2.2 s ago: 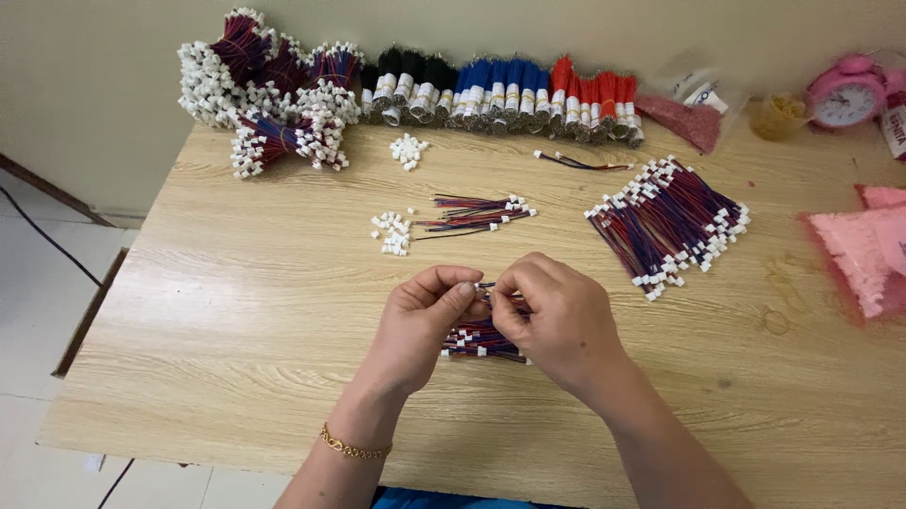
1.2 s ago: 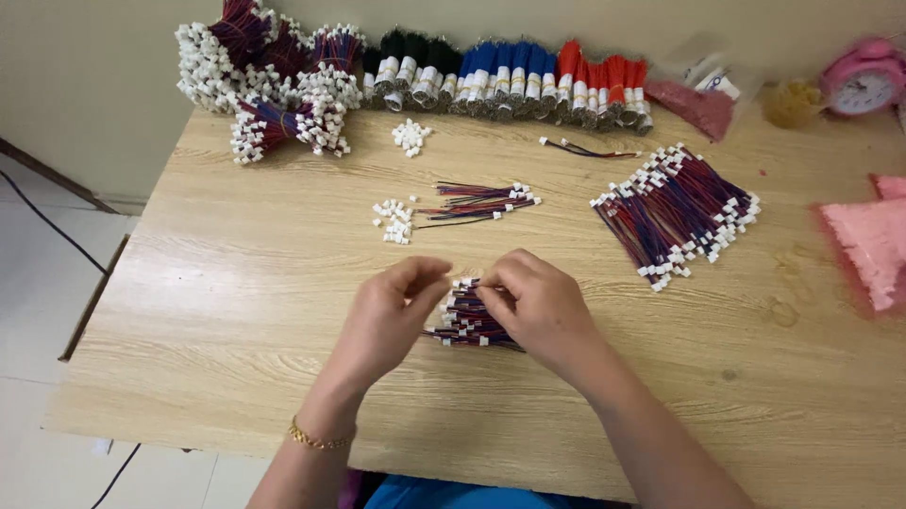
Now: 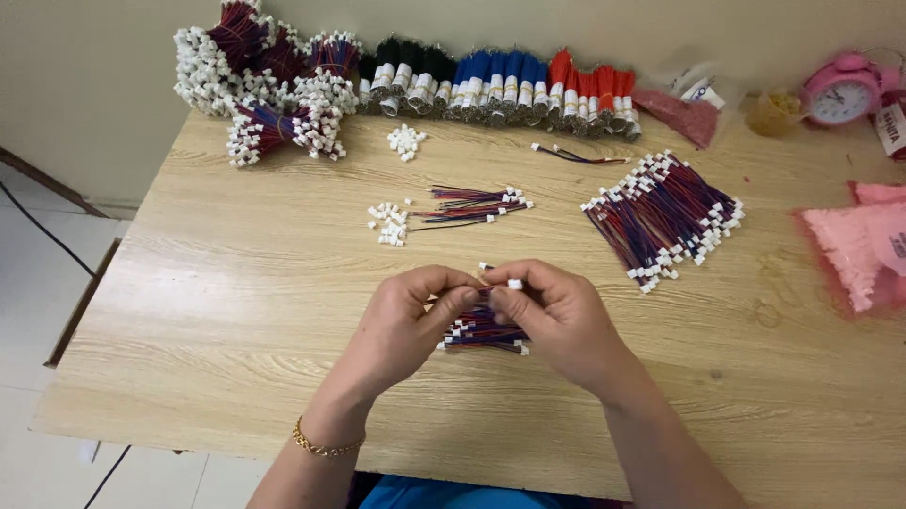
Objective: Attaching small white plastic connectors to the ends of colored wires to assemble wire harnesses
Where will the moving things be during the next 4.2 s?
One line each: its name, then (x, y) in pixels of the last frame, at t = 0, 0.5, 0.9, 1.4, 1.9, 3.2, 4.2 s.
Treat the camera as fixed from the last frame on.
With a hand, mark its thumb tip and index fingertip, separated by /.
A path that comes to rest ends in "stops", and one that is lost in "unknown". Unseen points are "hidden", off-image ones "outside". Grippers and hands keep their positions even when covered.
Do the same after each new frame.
red, blue and black wire harness: (476, 288) (496, 274) (482, 280) (483, 283) (487, 282) (485, 280) (511, 259)
left hand: (475, 290)/(486, 292) (453, 281)/(459, 285) (461, 280)/(470, 270) (470, 280)/(475, 279) (476, 278)/(483, 281) (473, 280)/(477, 275) (418, 206)/(417, 203)
right hand: (494, 292)/(484, 279) (535, 262)/(541, 226) (494, 279)/(487, 283) (496, 281)/(489, 287) (496, 282)/(493, 285) (494, 282)/(492, 282) (499, 258)/(496, 268)

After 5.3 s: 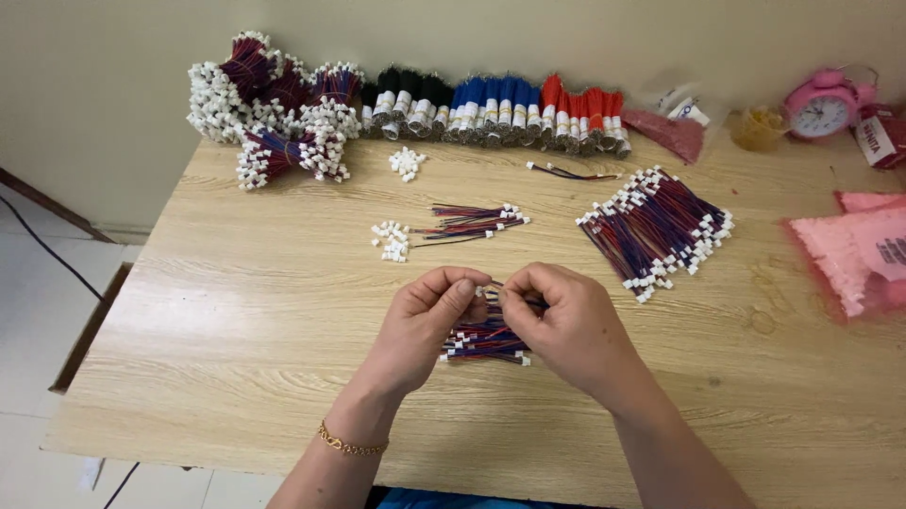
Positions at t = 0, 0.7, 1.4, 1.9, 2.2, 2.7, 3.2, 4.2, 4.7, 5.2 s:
red, blue and black wire harness: (510, 293) (503, 297) (497, 292) (498, 290) (499, 287) (484, 286) hidden hidden hidden hidden
red, blue and black wire harness: hidden hidden hidden hidden hidden hidden hidden (504, 268) (507, 279) (511, 290)
left hand: (467, 282)/(482, 280) (478, 288)/(491, 284) (461, 279)/(478, 279) (465, 281)/(480, 278) (468, 281)/(482, 280) (468, 275)/(478, 274) (437, 291)/(441, 281) (506, 277)/(510, 252) (505, 282)/(509, 279) (508, 300)/(521, 296)
right hand: (503, 295)/(507, 305) (494, 297)/(499, 310) (493, 301)/(497, 306) (498, 291)/(505, 303) (500, 287)/(509, 299) (486, 287)/(492, 293) (485, 243)/(493, 232) (519, 274)/(521, 268) (516, 280)/(515, 276) (519, 288)/(515, 280)

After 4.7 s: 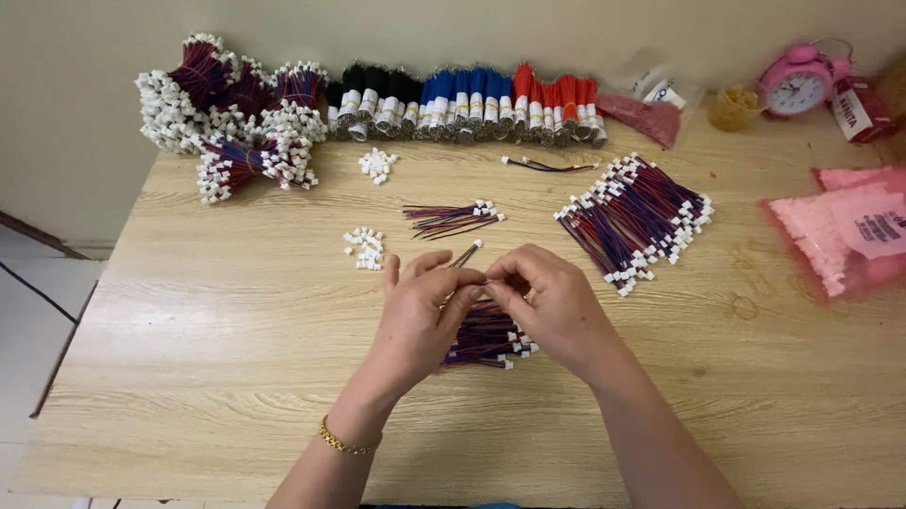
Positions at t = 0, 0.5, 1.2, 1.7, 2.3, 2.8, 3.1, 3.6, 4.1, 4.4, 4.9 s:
red, blue and black wire harness: (481, 286) (483, 298) (466, 296) (462, 298) (469, 292) (465, 288) (464, 285) (451, 290) (451, 288) (457, 285) (474, 288)
left hand: (479, 288)/(484, 284) (481, 309)/(495, 303) (449, 301)/(458, 302) (454, 304)/(461, 304) (459, 292)/(462, 291) (452, 287)/(459, 287) (450, 288)/(457, 287) (443, 292)/(449, 290) (442, 285)/(448, 288) (446, 285)/(452, 289) (425, 280)/(431, 277)
right hand: (490, 286)/(488, 283) (492, 296)/(487, 288) (496, 283)/(499, 271) (471, 299)/(468, 302) (478, 293)/(480, 296) (475, 293)/(477, 296) (480, 286)/(472, 284) (463, 297)/(462, 301) (465, 291)/(461, 302) (471, 278)/(466, 291) (466, 288)/(467, 292)

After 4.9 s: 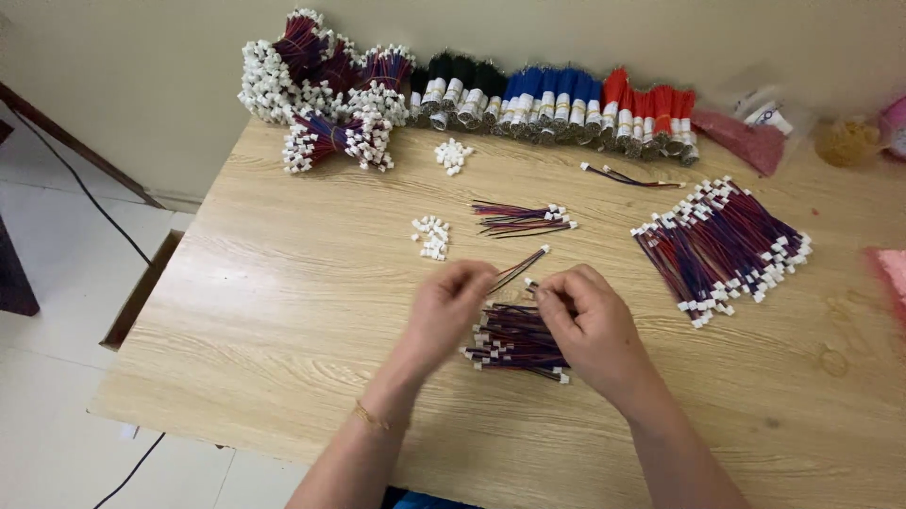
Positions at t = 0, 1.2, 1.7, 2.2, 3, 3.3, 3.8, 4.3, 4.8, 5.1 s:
red, blue and black wire harness: (546, 296) (553, 293) (553, 296) (563, 299) (555, 312) (554, 316) (553, 315) (542, 314) stops
left hand: (495, 279)/(500, 277) (428, 237)/(425, 232) (442, 249)/(446, 246) (446, 258)/(448, 253) (505, 288)/(514, 290) (510, 293)/(520, 299) (509, 293)/(521, 300) (519, 298)/(521, 308) (509, 287)/(519, 295) (509, 288)/(514, 291)
right hand: (539, 294)/(539, 298) (544, 295)/(540, 305) (549, 300)/(543, 307) (556, 296)/(550, 304) (547, 310)/(546, 316) (546, 312)/(549, 322) (547, 311)/(552, 322) (540, 311)/(542, 326) (541, 320)/(540, 323) (545, 313)/(549, 322)

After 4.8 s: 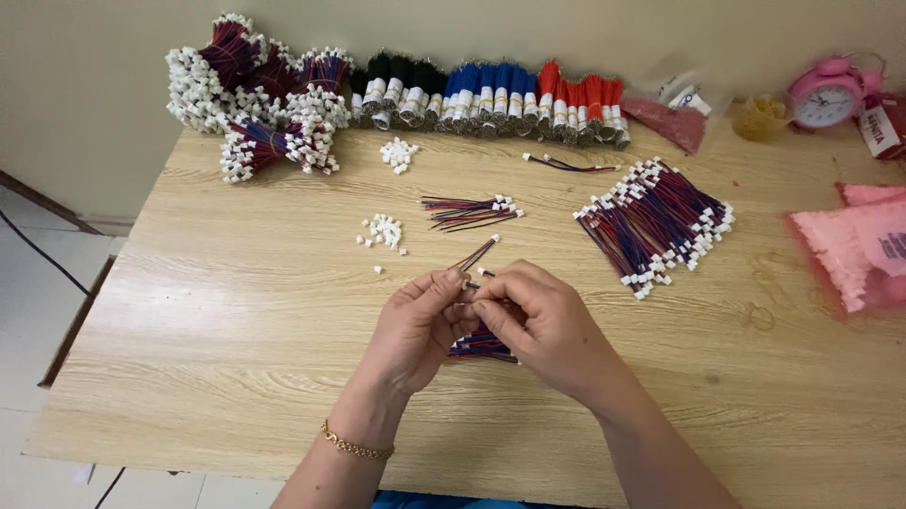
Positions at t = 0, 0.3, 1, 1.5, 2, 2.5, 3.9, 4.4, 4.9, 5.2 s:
red, blue and black wire harness: (473, 256) (473, 256) (473, 256) (473, 256) (473, 256) (473, 256) (474, 255) (508, 285) (479, 290) (477, 288)
left hand: (454, 274)/(465, 281) (455, 275)/(460, 277) (459, 278)/(460, 273) (461, 280)/(461, 275) (460, 280)/(462, 273) (468, 280)/(470, 277) (461, 256)/(461, 233) (470, 293)/(479, 293) (471, 296)/(476, 299) (468, 293)/(460, 263)
right hand: (481, 299)/(480, 303) (486, 293)/(490, 302) (492, 291)/(497, 299) (491, 287)/(499, 302) (494, 286)/(500, 300) (489, 284)/(494, 297) (495, 252)/(502, 247) (542, 283)/(544, 282) (483, 293)/(484, 288) (489, 291)/(484, 299)

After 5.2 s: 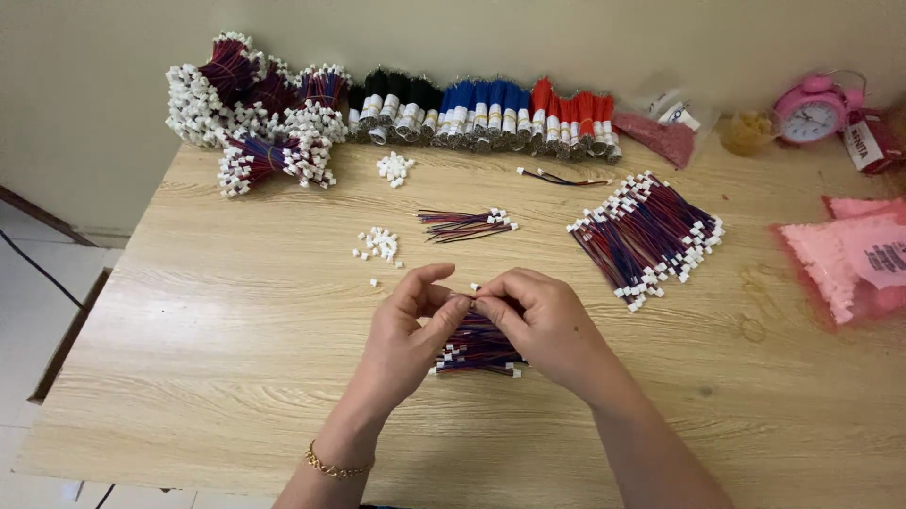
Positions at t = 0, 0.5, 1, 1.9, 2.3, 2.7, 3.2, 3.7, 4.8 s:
red, blue and black wire harness: (473, 298) (474, 296) (473, 296) (464, 300) (500, 294) (502, 290) (495, 302) (488, 302) (486, 306)
small white plastic connector: (374, 281) (374, 281) (374, 281) (374, 281) (374, 281) (392, 284) (418, 288) (449, 293) (460, 300)
left hand: (464, 303)/(456, 274) (462, 295)/(465, 299) (463, 300)/(463, 301) (457, 299)/(457, 300) (363, 285)/(357, 273) (379, 286)/(372, 283) (436, 294)/(435, 279) (441, 295)/(451, 279) (452, 303)/(456, 291)
right hand: (484, 302)/(480, 309) (484, 302)/(482, 311) (489, 298)/(485, 284) (474, 299)/(464, 303) (491, 294)/(487, 302) (491, 286)/(489, 295) (484, 297)/(481, 301) (483, 301)/(479, 308) (477, 307)/(481, 317)

